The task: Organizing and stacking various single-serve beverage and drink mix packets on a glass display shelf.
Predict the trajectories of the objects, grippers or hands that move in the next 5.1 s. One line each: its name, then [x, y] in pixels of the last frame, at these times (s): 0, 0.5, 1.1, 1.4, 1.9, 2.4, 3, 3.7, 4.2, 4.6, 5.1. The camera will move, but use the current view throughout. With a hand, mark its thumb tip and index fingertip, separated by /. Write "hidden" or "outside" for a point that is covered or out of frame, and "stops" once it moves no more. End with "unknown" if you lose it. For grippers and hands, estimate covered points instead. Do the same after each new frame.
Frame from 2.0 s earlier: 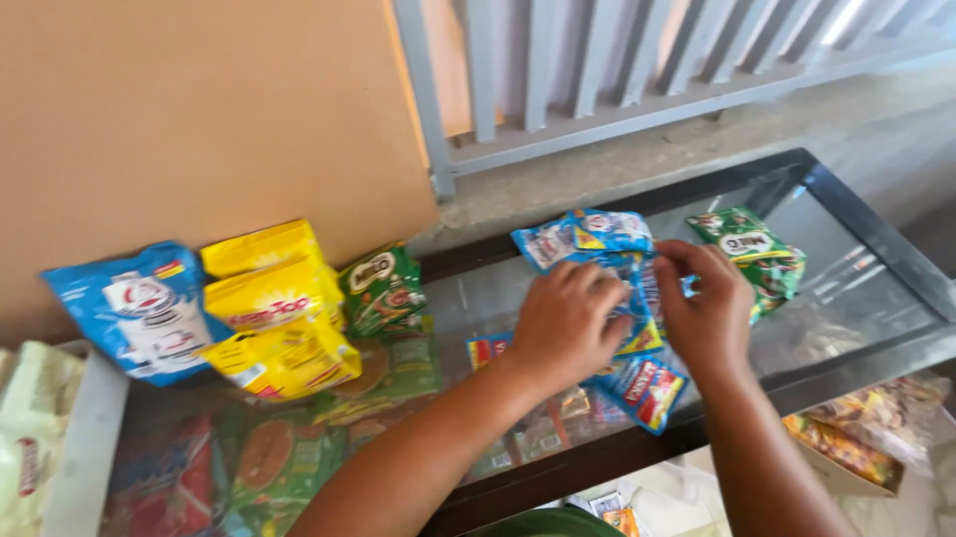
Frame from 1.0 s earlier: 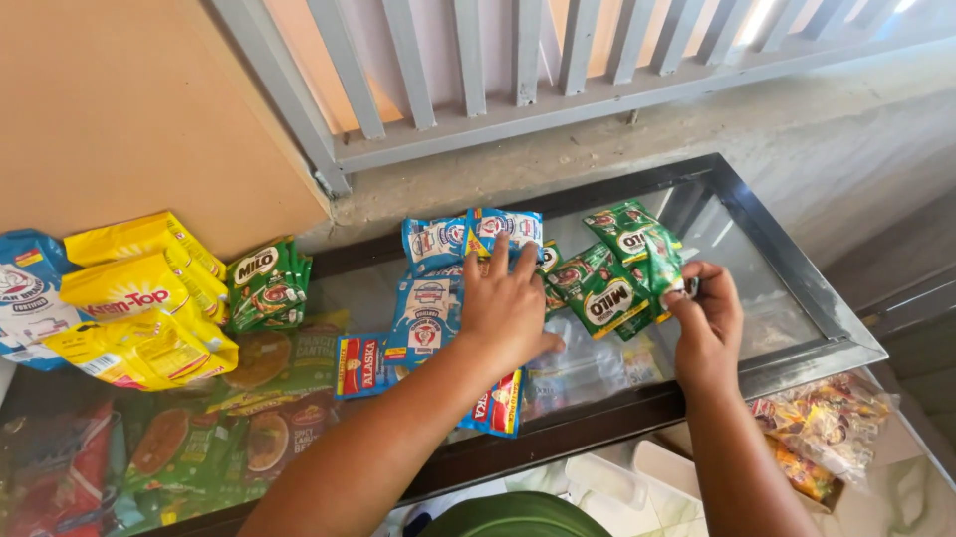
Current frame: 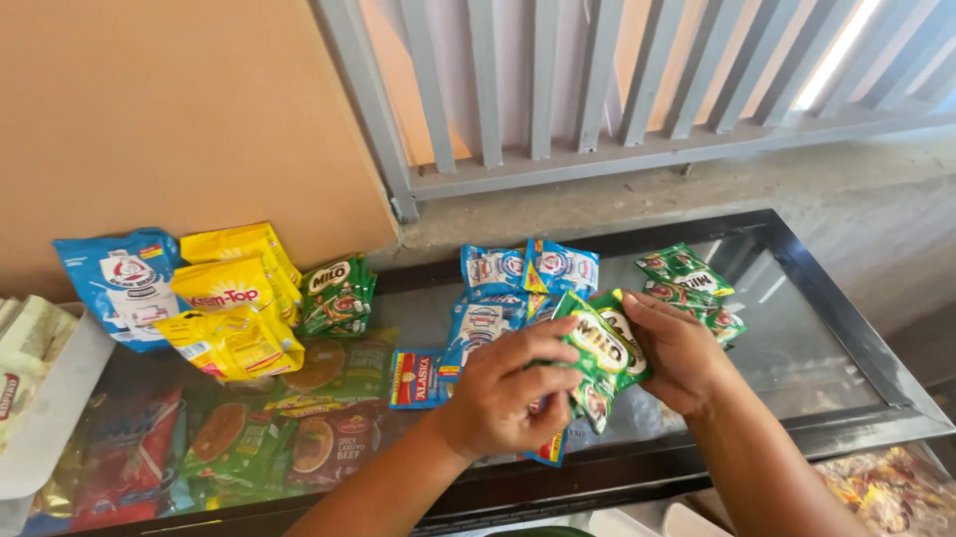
green Milo sachet bunch: [600, 351] [470, 342] [360, 369] [363, 357] [356, 354] [394, 343] [421, 297] [402, 278] [411, 280] stops
green Milo sachet bunch: [684, 306] [684, 306] [684, 306] [684, 306] [684, 306] [684, 306] [684, 306] [684, 306] [672, 318] [684, 314] [616, 308]
left hand: [563, 378]/[572, 373] [434, 382]/[421, 341] [361, 402]/[354, 381] [349, 405]/[341, 384] [352, 407]/[347, 368] [376, 389]/[387, 373] [415, 339]/[414, 335] [412, 314]/[408, 308] [616, 342]/[608, 316] [627, 307]/[617, 302] [621, 337]/[633, 322]
right hand: [631, 297]/[601, 297] [478, 336]/[462, 299] [382, 424]/[362, 382] [387, 391]/[367, 369] [377, 398]/[379, 340] [423, 390]/[419, 358] [444, 338]/[450, 313] [431, 324]/[427, 300] [670, 294]/[699, 270] [702, 316]/[744, 274] [652, 299]/[643, 288]

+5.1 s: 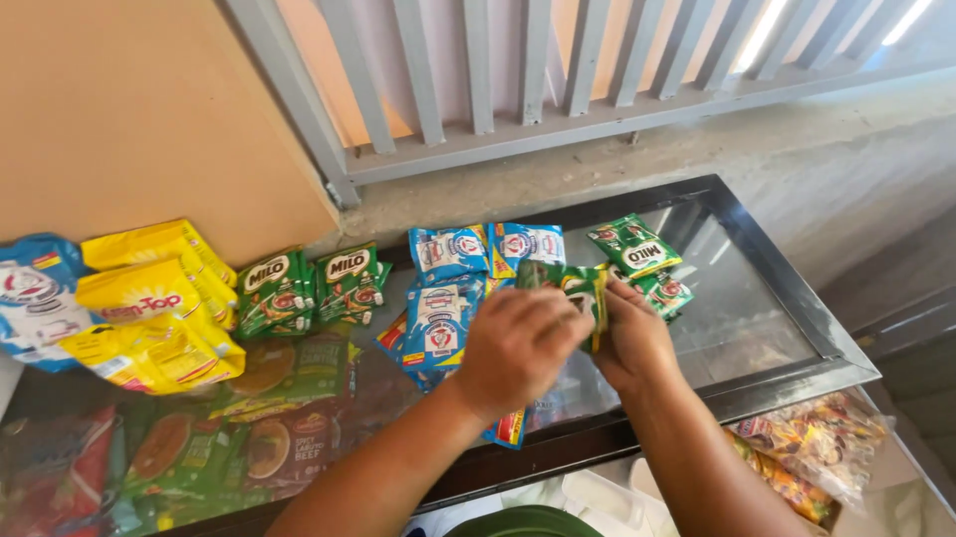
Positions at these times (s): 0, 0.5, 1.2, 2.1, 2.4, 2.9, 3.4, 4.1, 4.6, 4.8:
green Milo sachet bunch: [568, 298] [532, 322] [372, 283] [337, 279] [337, 270] stops
green Milo sachet bunch: [642, 261] [642, 261] [642, 261] [642, 261] [642, 261] [642, 261] [619, 301] [614, 307] [616, 278] [653, 273]
left hand: [571, 335]/[582, 318] [528, 347]/[525, 319] [347, 285]/[337, 274] [351, 325]/[330, 277] [381, 319]/[369, 258] [611, 334]/[613, 281] [569, 340]/[595, 316] [589, 347]/[566, 295] [578, 261]/[577, 254] [577, 284]/[551, 289]
right hand: [603, 287]/[594, 276] [547, 301]/[531, 289] [413, 297]/[416, 278] [365, 295]/[383, 280] [408, 278]/[416, 261] [675, 290]/[679, 265] [653, 292]/[638, 276] [642, 305]/[643, 272] [632, 283]/[620, 262] [657, 289]/[657, 266]

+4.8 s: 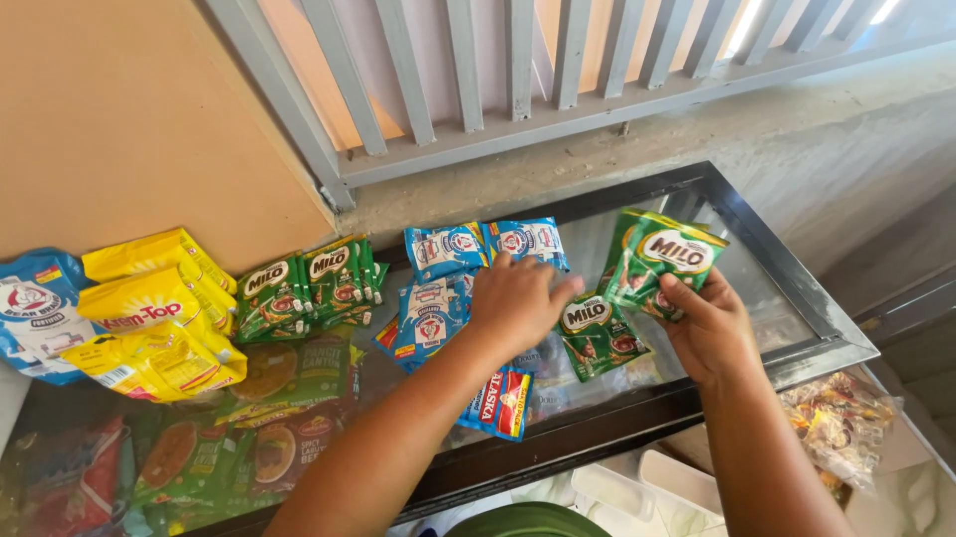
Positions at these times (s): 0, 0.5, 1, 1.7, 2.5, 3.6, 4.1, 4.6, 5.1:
green Milo sachet bunch: [662, 265] [638, 292] [493, 282] [279, 280] [362, 275] [334, 274] stops
blue-red Alaska sachet stack: [388, 336] [388, 336] [388, 336] [388, 336] [388, 336] [434, 339] [445, 349] [471, 331] [445, 363]
blue-red Alaska sachet: [497, 401] [497, 401] [497, 401] [497, 401] [497, 401] [497, 401] [497, 401] [497, 401] [543, 382]
blue Bear Brand sachet bunch: [433, 318] [433, 318] [433, 318] [433, 318] [433, 318] [465, 318] [520, 334] [585, 303] [585, 303]
left hand: [585, 282]/[559, 287] [585, 299]/[567, 282] [456, 291]/[429, 253] [286, 315]/[232, 261] [313, 340]/[301, 287] [438, 369]/[421, 318] [436, 363]/[411, 322] [475, 345]/[437, 298] [431, 351]/[405, 284]
right hand: [667, 281]/[665, 258] [660, 291]/[645, 274] [525, 275]/[511, 264] [312, 268]/[320, 259] [384, 264]/[402, 235] [487, 350]/[496, 303] [539, 341]/[512, 308] [506, 403]/[480, 350] [528, 385]/[511, 336]

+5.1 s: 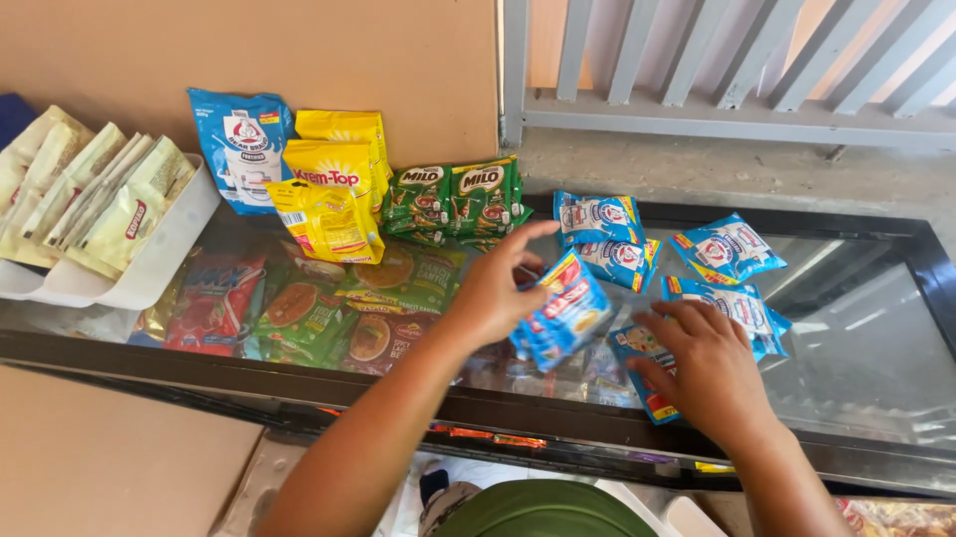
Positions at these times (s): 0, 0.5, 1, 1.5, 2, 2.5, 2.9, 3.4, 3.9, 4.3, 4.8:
blue-red Alaska sachet stack: [560, 310] [547, 322] [508, 312] [494, 312] [455, 275] [444, 261] [425, 252] [411, 258] [411, 258] [411, 258] hidden
blue-red Alaska sachet: [645, 370] [680, 366] [680, 366] [680, 366] [680, 366] [680, 366] [680, 366] [649, 343] [610, 340] [506, 290] [432, 272]
left hand: [552, 295]/[553, 223] [505, 318]/[504, 232] [484, 333]/[477, 283] [468, 321]/[461, 281] [420, 287]/[413, 245] [399, 299]/[415, 269] [414, 300]/[421, 277] [620, 349]/[605, 314] [602, 326]/[596, 304] [479, 300]/[463, 265] [407, 293]/[401, 258]
right hand: [630, 366]/[634, 314] [546, 325]/[546, 310] [501, 330]/[513, 304] [489, 331]/[504, 307] [451, 289]/[483, 248] [446, 272]/[463, 256] [464, 281]/[474, 266] [647, 357]/[658, 350] [642, 357]/[665, 324] [547, 320]/[545, 299] [459, 247]/[461, 235]

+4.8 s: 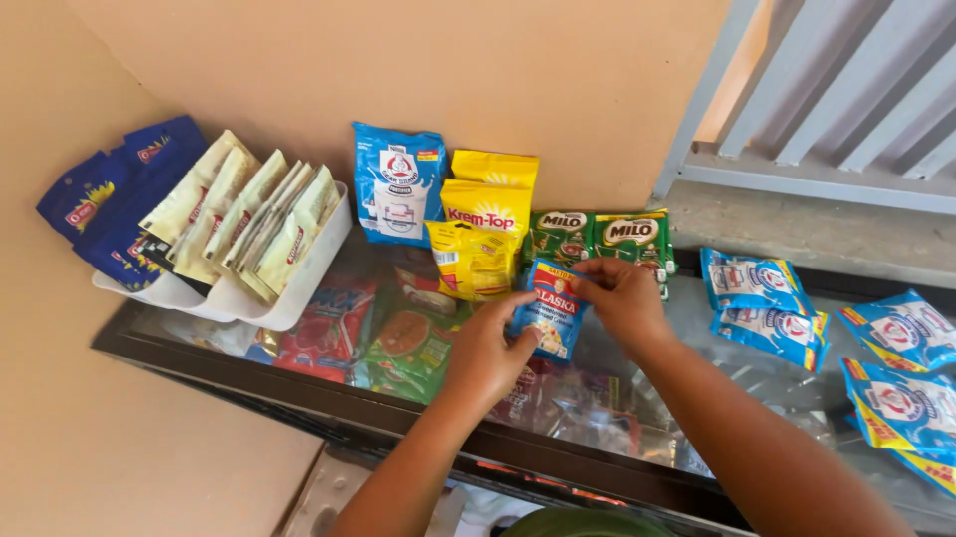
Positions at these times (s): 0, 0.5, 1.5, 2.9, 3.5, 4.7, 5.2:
blue-red Alaska sachet: [550, 310] [538, 294] [530, 296] stops
blue Bear Brand sachet bunch: [763, 304] [763, 304] [733, 320] [733, 385] [622, 334] [597, 311] [597, 311]
blue Bear Brand sachet bunch: [902, 413] [902, 413] [902, 413] [902, 413] [902, 413] [882, 379] [889, 369]
left hand: [538, 334]/[530, 297] [523, 330]/[522, 300] [744, 381]/[769, 339] [732, 355]/[732, 307] [611, 348]/[611, 299] [834, 404]/[800, 361] [828, 395]/[805, 368]
right hand: [575, 285]/[574, 273] [551, 312]/[550, 295] [779, 400]/[781, 369] [733, 365]/[716, 347] [638, 333]/[660, 288] [901, 393]/[939, 363] [891, 398]/[918, 368]

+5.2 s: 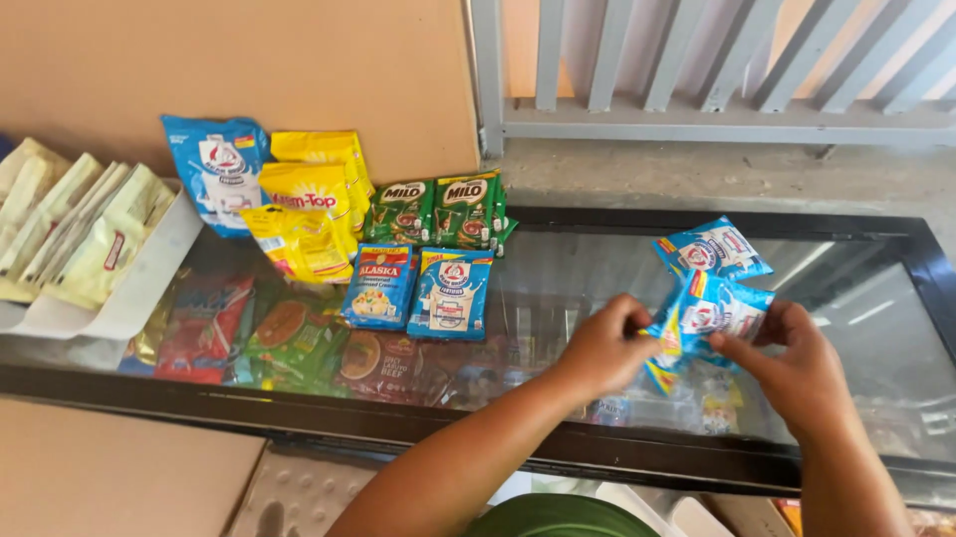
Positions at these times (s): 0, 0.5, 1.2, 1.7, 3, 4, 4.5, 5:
blue Bear Brand sachet bunch: [707, 319] [589, 329] [545, 363] [528, 334] [536, 301] [518, 297] stops
blue Bear Brand sachet: [713, 252] [713, 252] [713, 252] [713, 252] [713, 252] [668, 294] [657, 306] [549, 288]
left hand: [657, 350]/[641, 327] [554, 324]/[537, 295] [540, 294]/[543, 295] [521, 324]/[511, 265] [462, 347]/[468, 302] [535, 340]/[548, 322] [523, 343]/[526, 284] [378, 304]/[352, 271]
right hand: [713, 345]/[741, 314] [645, 328]/[661, 267] [557, 354]/[557, 330] [548, 313]/[545, 303] [553, 287]/[578, 264] [675, 280]/[701, 249] [656, 303]/[659, 295] [555, 280]/[566, 265]

